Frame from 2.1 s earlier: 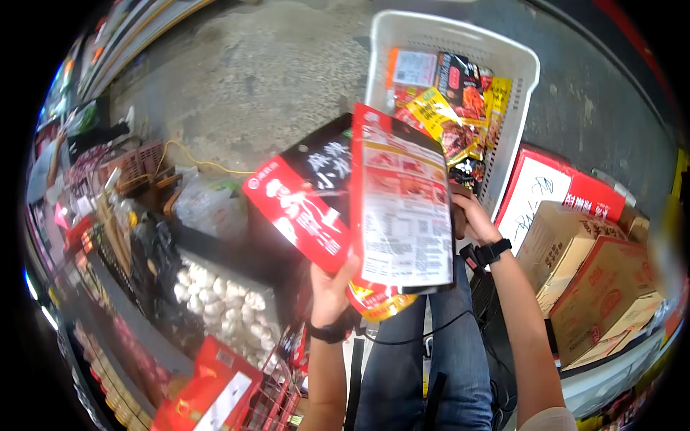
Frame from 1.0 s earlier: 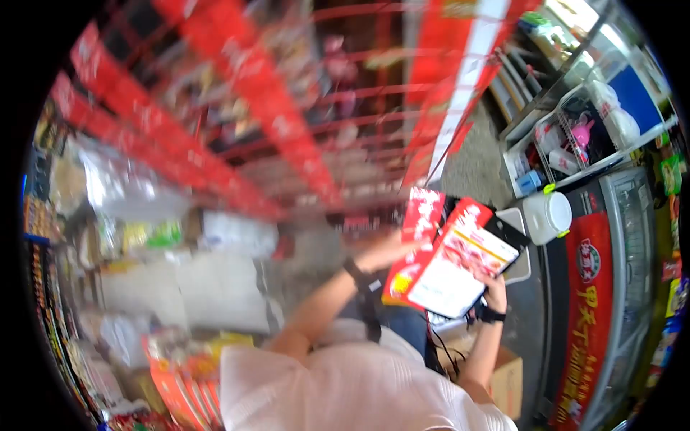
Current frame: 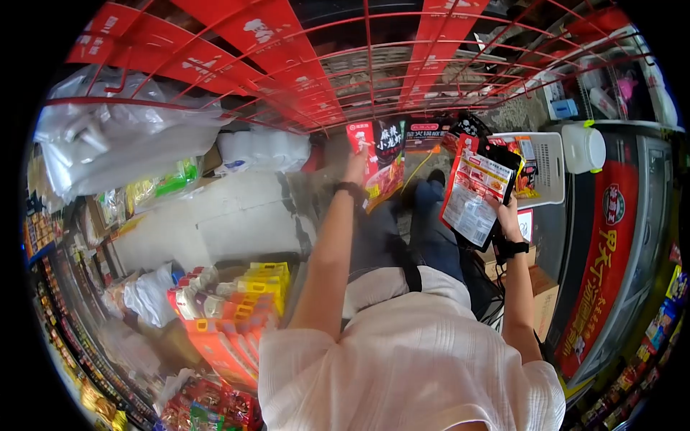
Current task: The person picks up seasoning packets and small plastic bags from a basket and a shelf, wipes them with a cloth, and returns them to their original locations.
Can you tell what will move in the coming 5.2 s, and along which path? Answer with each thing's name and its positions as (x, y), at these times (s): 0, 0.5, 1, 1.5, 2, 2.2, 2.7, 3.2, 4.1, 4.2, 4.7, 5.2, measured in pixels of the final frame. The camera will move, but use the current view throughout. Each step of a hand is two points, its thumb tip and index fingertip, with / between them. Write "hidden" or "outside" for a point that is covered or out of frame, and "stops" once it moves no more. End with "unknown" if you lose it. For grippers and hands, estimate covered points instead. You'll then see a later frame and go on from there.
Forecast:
red and black mala crayfish seasoning packet: (379, 159) (375, 157) (371, 139) (371, 139) hidden hidden hidden hidden hidden hidden hidden hidden
red and black spicy crayfish seasoning packet: (479, 192) (477, 201) (445, 162) (397, 153) (377, 141) (381, 139) (386, 131) (386, 131) hidden hidden hidden hidden
brown cloth: hidden hidden (459, 188) (438, 184) (477, 205) (476, 206) (481, 209) (514, 228) (530, 229) (525, 226) stops
left hand: (362, 145)/(364, 146) (360, 148)/(359, 151) (461, 188)/(452, 157) (378, 146)/(377, 154) (361, 130)/(364, 136) (361, 133)/(364, 140) (358, 149)/(349, 152) (416, 168)/(419, 166) (508, 164)/(507, 165) (519, 171)/(518, 169) (520, 187)/(517, 187) (520, 184)/(521, 183)
right hand: (488, 197)/(489, 188) (484, 209)/(487, 201) (438, 188)/(451, 165) (432, 196)/(442, 175) (469, 211)/(482, 195) (469, 210)/(482, 195) (473, 214)/(487, 199) (505, 237)/(519, 231) (533, 227)/(536, 231) (528, 224)/(531, 228) (520, 222)/(527, 224) (519, 222)/(527, 225)

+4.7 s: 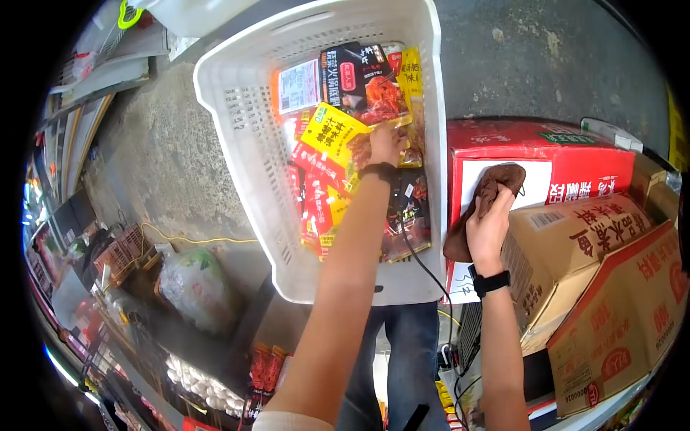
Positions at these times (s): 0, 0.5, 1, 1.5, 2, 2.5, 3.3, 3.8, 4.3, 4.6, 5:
brown cloth: (485, 203) (487, 204) (483, 206) (373, 228) (366, 174) (371, 269) (368, 225) (375, 239) (383, 160) (389, 157) (362, 216)
red and black thirteen-spice crayfish packet: (381, 95) (381, 95) (381, 95) (381, 95) (381, 95) (381, 95) (381, 95) (381, 95) (381, 95) (368, 121) (335, 128)
left hand: (392, 122)/(394, 121) (385, 122)/(382, 114) (376, 278)/(375, 264) (376, 277)/(380, 266) (342, 249)/(333, 239) (328, 234)/(333, 231) (317, 220)/(314, 212) (316, 222)/(313, 215) (322, 218)/(319, 213) (325, 224)/(324, 220) (327, 243)/(325, 234)
right hand: (483, 208)/(496, 185) (482, 210)/(498, 182) (480, 197)/(498, 177) (378, 259)/(371, 234) (376, 198)/(366, 179) (360, 282)/(345, 270) (362, 246)/(344, 229) (385, 244)/(377, 245) (378, 135)/(382, 137) (389, 134)/(389, 135) (357, 189)/(362, 168)

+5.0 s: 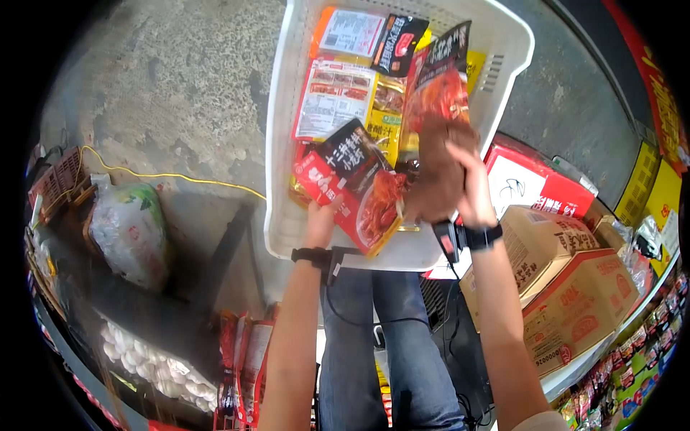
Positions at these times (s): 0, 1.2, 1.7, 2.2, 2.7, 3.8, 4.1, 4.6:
brown cloth: (439, 172) (432, 242) (366, 337) (320, 390) (293, 418) (284, 404) (288, 397) (389, 384)
red and black thirteen-spice crayfish packet: (354, 185) (347, 242) (353, 426) (316, 423) (291, 413) (286, 396) (271, 386) (284, 374)
red and black thirteen-spice crayfish packet: (437, 86) (347, 171) (286, 394) hidden hidden hidden hidden hidden
left hand: (339, 196)/(335, 186) (323, 299)/(310, 280) outside (301, 430)/(291, 425) (279, 425)/(277, 419) (269, 404)/(270, 397) (263, 402)/(263, 396) (275, 392)/(267, 387)
right hand: (451, 147)/(449, 131) (439, 229)/(441, 198) (380, 420)/(358, 408) outside (288, 421)/(279, 415) (281, 408)/(277, 401) (291, 398)/(283, 396) (363, 374)/(357, 369)

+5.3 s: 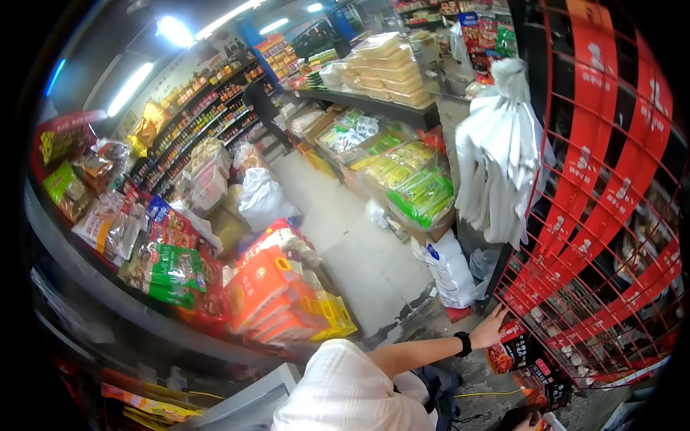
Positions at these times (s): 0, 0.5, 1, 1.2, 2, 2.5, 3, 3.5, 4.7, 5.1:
brown cloth: (520, 418) outside outside outside outside outside outside hidden hidden hidden
left hand: (504, 330)/(511, 304) (534, 349)/(543, 340) (547, 397)/(553, 393) (551, 410)/(556, 407) outside outside outside outside unknown
right hand: (536, 414)/(540, 411) outside outside outside outside outside outside outside unknown

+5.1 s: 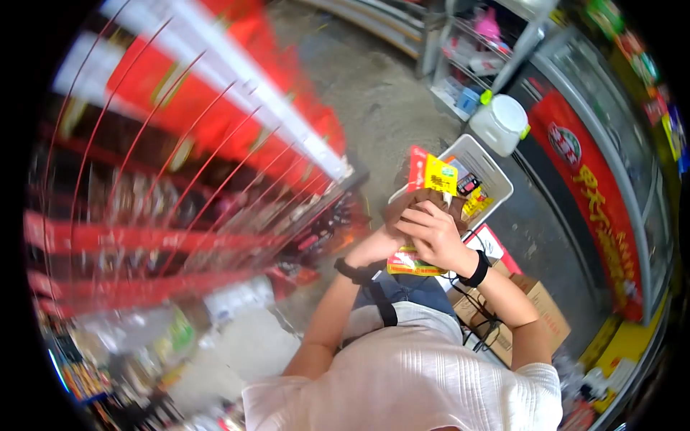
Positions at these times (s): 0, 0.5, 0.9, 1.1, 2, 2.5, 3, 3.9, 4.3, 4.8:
brown cloth: (429, 207) (375, 209) (416, 231) (411, 228) (383, 230) (383, 238) (374, 236) (375, 229) (431, 218) (479, 257)
yellow sweet-and-sour seasoning packet: (425, 210) (361, 233) (362, 208) (360, 210) (338, 215) (349, 219) (348, 219) (337, 205) (320, 203) (320, 203)
left hand: (420, 234)/(424, 211) (347, 251)/(336, 223) (323, 246)/(315, 220) (323, 247)/(311, 221) (302, 227)/(299, 222) (318, 229)/(312, 215) (322, 229)/(312, 211) (325, 226)/(308, 203) (338, 248)/(339, 235) (421, 231)/(424, 227)
right hand: (426, 228)/(410, 217) (388, 218)/(374, 205) (407, 223)/(397, 208) (400, 193)/(389, 186) (345, 198)/(345, 202) (345, 197)/(343, 200) (340, 196)/(336, 198) (347, 204)/(349, 201) (438, 202)/(443, 197) (481, 254)/(487, 256)

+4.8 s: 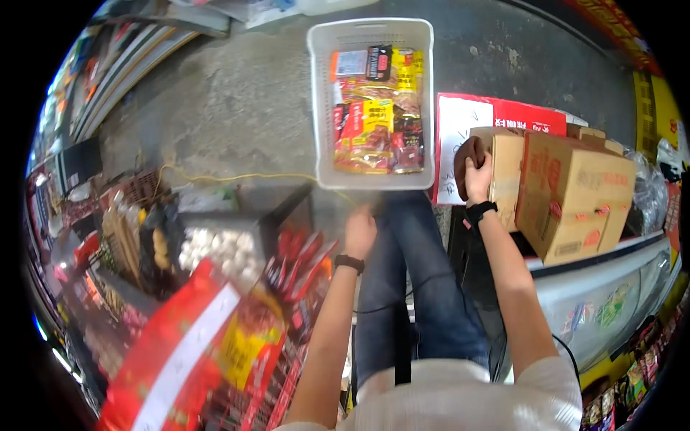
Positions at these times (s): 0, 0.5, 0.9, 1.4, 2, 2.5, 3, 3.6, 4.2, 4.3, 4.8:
brown cloth: (469, 164) (445, 148) (444, 149) (413, 139) (404, 155) (400, 153) (422, 190) (371, 367) (358, 400) (360, 400) (359, 387)
small clear packet with red and black label: (406, 151) (409, 141) (417, 141) (394, 133) (366, 151) (358, 162) (314, 229) (314, 417) (319, 378) (320, 374) hidden
small black-topped hot pot seasoning packet: hidden hidden (405, 126) (405, 126) (405, 126) (396, 128) (392, 152) (320, 385) (330, 413) (330, 411) (333, 401)
left hand: (371, 215)/(371, 203) (407, 147)/(394, 145) (422, 161)/(412, 148) (398, 147)/(395, 140) (362, 174)/(356, 169) (359, 184)/(350, 181) (326, 244)/(313, 232) (330, 411)/(314, 402) (325, 367)/(322, 365) (326, 362)/(323, 361) (337, 356)/(326, 349)
right hand: (468, 159)/(478, 151) (449, 148)/(453, 137) (449, 148)/(453, 137) (407, 147)/(401, 138) (398, 146)/(411, 138) (401, 142)/(403, 138) (426, 161)/(423, 154) (348, 365)/(345, 354) (338, 401)/(335, 394) (340, 401)/(336, 394) (343, 388)/(337, 377)

